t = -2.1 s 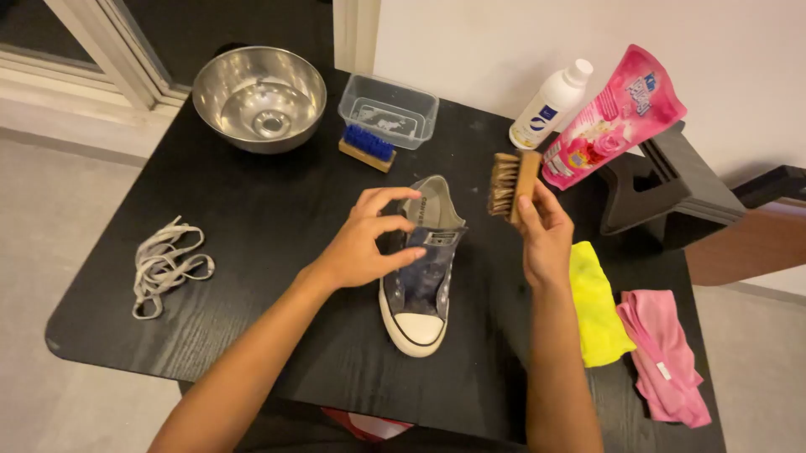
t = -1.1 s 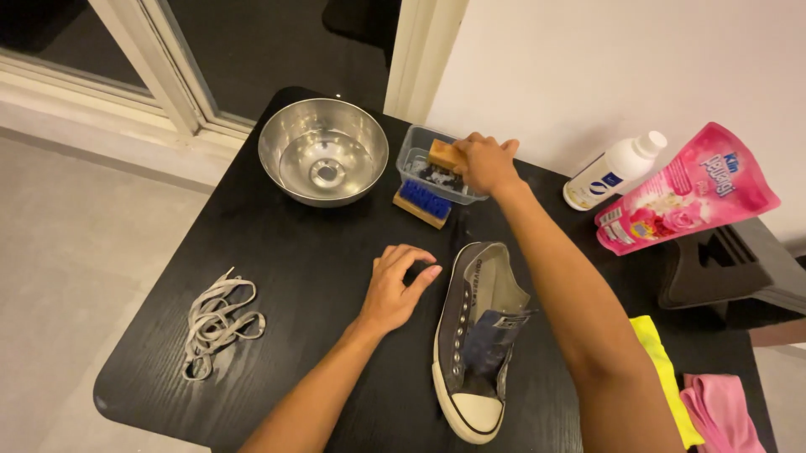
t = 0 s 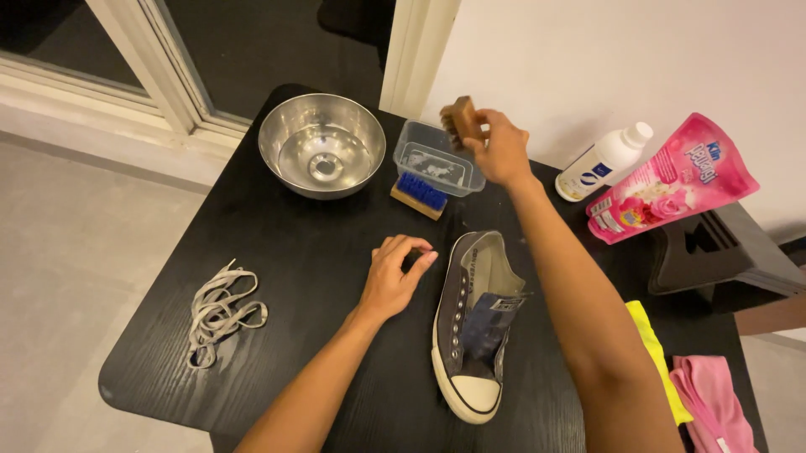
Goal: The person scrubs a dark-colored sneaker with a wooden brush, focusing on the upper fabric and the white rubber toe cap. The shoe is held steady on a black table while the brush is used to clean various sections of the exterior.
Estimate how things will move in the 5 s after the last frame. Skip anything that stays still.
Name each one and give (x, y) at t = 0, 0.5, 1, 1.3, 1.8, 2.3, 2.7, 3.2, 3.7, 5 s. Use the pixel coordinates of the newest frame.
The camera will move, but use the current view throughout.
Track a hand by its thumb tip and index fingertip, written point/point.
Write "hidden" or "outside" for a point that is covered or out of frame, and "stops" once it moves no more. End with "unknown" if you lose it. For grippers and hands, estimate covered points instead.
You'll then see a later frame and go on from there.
wooden brush with brown bristles: (461, 122) (472, 143) (482, 147) (482, 159) (494, 158) (504, 163) (567, 283) (511, 323) (486, 339) (489, 328)
left hand: (434, 256)/(430, 253) (432, 257)/(429, 251) (430, 255)/(426, 250) (430, 254)/(426, 249) (429, 252)/(425, 247) (431, 254)/(428, 252) (446, 269)/(454, 268) (447, 284)/(479, 288) (427, 264)/(477, 280) (411, 262)/(479, 287)
right hand: (466, 142)/(477, 114) (471, 156)/(478, 112) (480, 163)/(486, 122) (482, 175)/(486, 132) (488, 176)/(510, 133) (498, 180)/(525, 135) (550, 314)/(593, 273) (515, 345)/(524, 312) (502, 363)/(495, 333) (504, 352)/(497, 324)

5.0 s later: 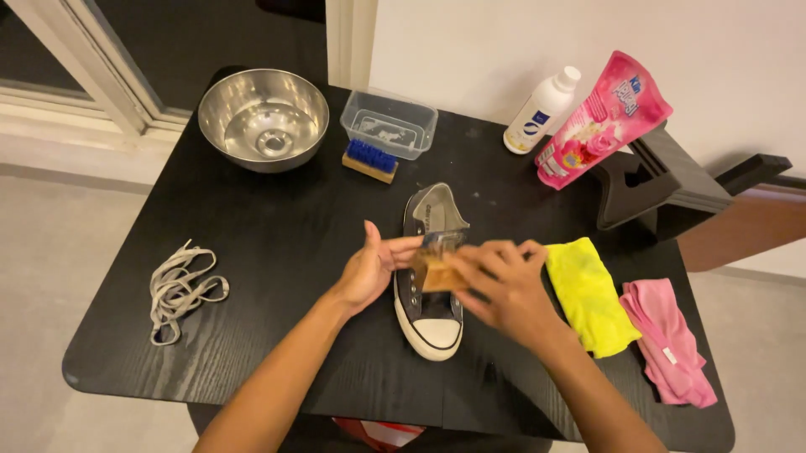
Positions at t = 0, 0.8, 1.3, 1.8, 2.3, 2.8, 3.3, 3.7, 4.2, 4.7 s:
wooden brush with brown bristles: (442, 269) (478, 239) (494, 234) (483, 246) (477, 261) (479, 257) (456, 260) (463, 256) (450, 267) (453, 256)
left hand: (363, 219)/(434, 237) (386, 224)/(434, 233) (424, 249)/(437, 231) (434, 262)/(446, 239) (434, 285)/(447, 239) (431, 283)/(447, 238) (420, 288)/(437, 230) (409, 288)/(430, 235) stops
right hand: (458, 290)/(448, 264) (478, 266)/(488, 226) (487, 251)/(516, 223) (477, 262)/(503, 234) (471, 277)/(498, 248) (472, 275)/(499, 249) (445, 287)/(472, 253) (451, 274)/(481, 245) (436, 294)/(463, 259) (443, 284)/(470, 252)

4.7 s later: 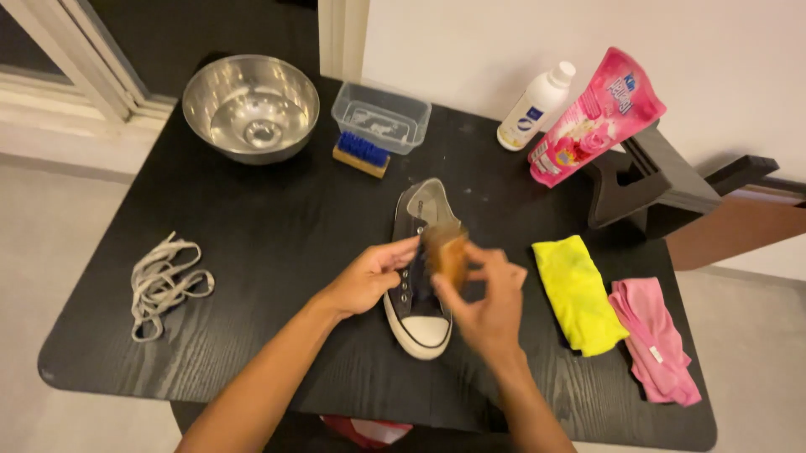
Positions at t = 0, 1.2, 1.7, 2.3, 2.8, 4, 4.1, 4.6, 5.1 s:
wooden brush with brown bristles: (446, 254) (448, 259) (467, 244) (446, 263) (456, 250) (469, 260) (455, 268) (466, 266) (472, 258)
left hand: (396, 283)/(423, 237) (400, 281)/(427, 234) (394, 282)/(422, 238) (397, 282)/(427, 235) (396, 281)/(425, 234) (412, 247)/(435, 230) (415, 251)/(438, 235) (414, 249)/(441, 235) (404, 240)/(437, 238)
right hand: (436, 282)/(464, 250) (459, 279)/(455, 253) (473, 267)/(471, 236) (463, 282)/(453, 256) (467, 270)/(465, 242) (465, 275)/(493, 246) (448, 289)/(475, 253) (459, 282)/(488, 256) (464, 277)/(498, 255)

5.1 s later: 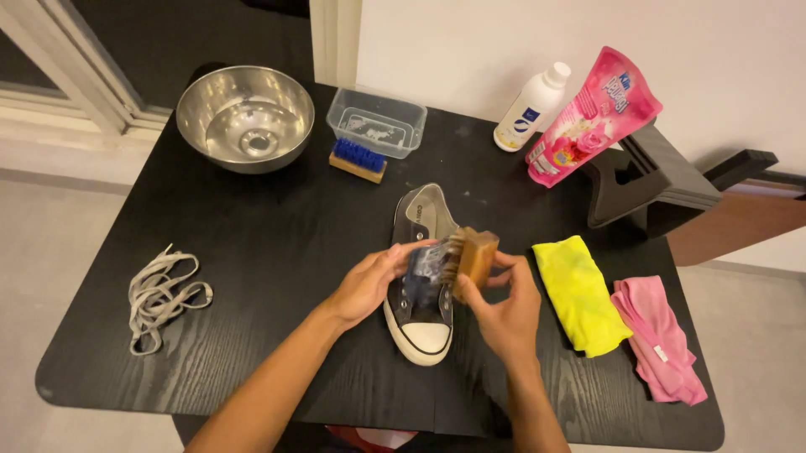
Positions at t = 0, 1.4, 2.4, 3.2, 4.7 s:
wooden brush with brown bristles: (470, 262) (468, 249) (453, 268) (432, 274) (432, 270)
left hand: (401, 246)/(434, 243) (400, 247)/(435, 244) (388, 243)/(432, 245) (382, 239)/(421, 243) (360, 224)/(418, 236)
right hand: (463, 281)/(496, 257) (460, 267)/(493, 242) (446, 287)/(474, 266) (423, 298)/(452, 271) (419, 299)/(448, 265)

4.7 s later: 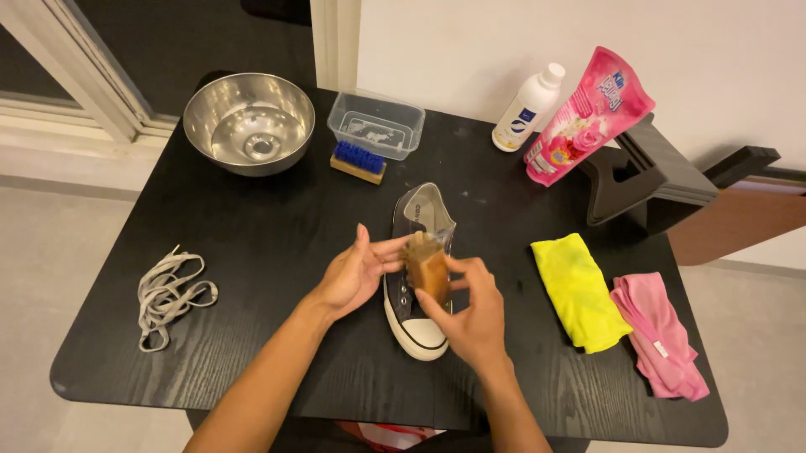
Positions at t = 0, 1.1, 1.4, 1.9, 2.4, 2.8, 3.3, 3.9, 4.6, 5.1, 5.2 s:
wooden brush with brown bristles: (428, 267) (436, 274) (444, 279) (433, 291) (442, 272) (443, 270) (436, 264) (432, 293) (431, 269) (439, 285) (460, 274)
left hand: (357, 223)/(415, 235) (405, 259)/(413, 247) (408, 262)/(417, 252) (404, 257)/(414, 255) (405, 261)/(415, 260) (406, 262)/(417, 257) (408, 256)/(424, 251) (401, 257)/(416, 246) (408, 260)/(422, 247) (407, 258)/(423, 243) (404, 262)/(420, 249)
right hand: (416, 295)/(444, 261) (430, 316)/(459, 242) (448, 318)/(469, 249) (445, 330)/(441, 259) (454, 313)/(453, 237) (455, 310)/(452, 234) (449, 300)/(445, 229) (453, 333)/(429, 262) (452, 311)/(434, 238) (463, 329)/(433, 252) (483, 318)/(464, 235)

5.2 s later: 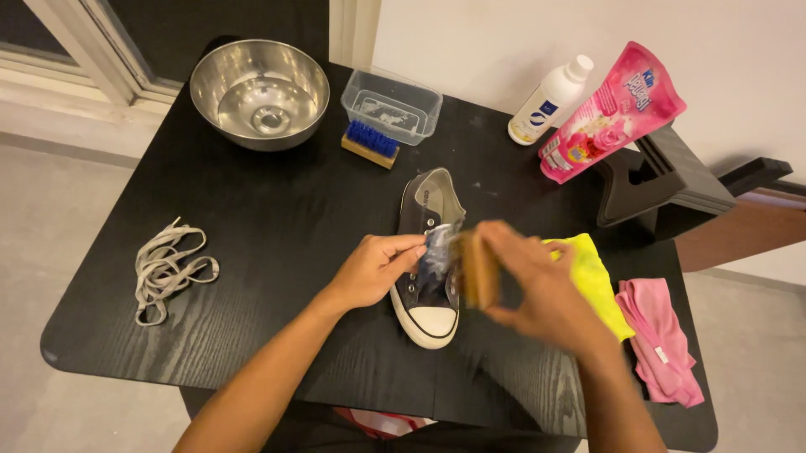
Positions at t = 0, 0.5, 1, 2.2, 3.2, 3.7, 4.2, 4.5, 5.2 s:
wooden brush with brown bristles: (475, 269) (479, 274) (479, 259) (459, 257) (453, 253) (445, 263) (451, 284) (446, 280) (490, 257)
left hand: (417, 253)/(434, 241) (425, 260)/(443, 246) (422, 248)/(432, 241) (415, 239)/(426, 232) (391, 216)/(428, 230) (385, 216)/(426, 230) (389, 214)/(430, 229) (390, 214)/(427, 227) (419, 255)/(413, 259)
right hand: (495, 316)/(483, 229) (504, 327)/(484, 226) (492, 309)/(487, 219) (465, 301)/(477, 223) (461, 297)/(466, 216) (462, 308)/(449, 231) (471, 327)/(449, 248) (465, 326)/(445, 248) (485, 301)/(515, 222)

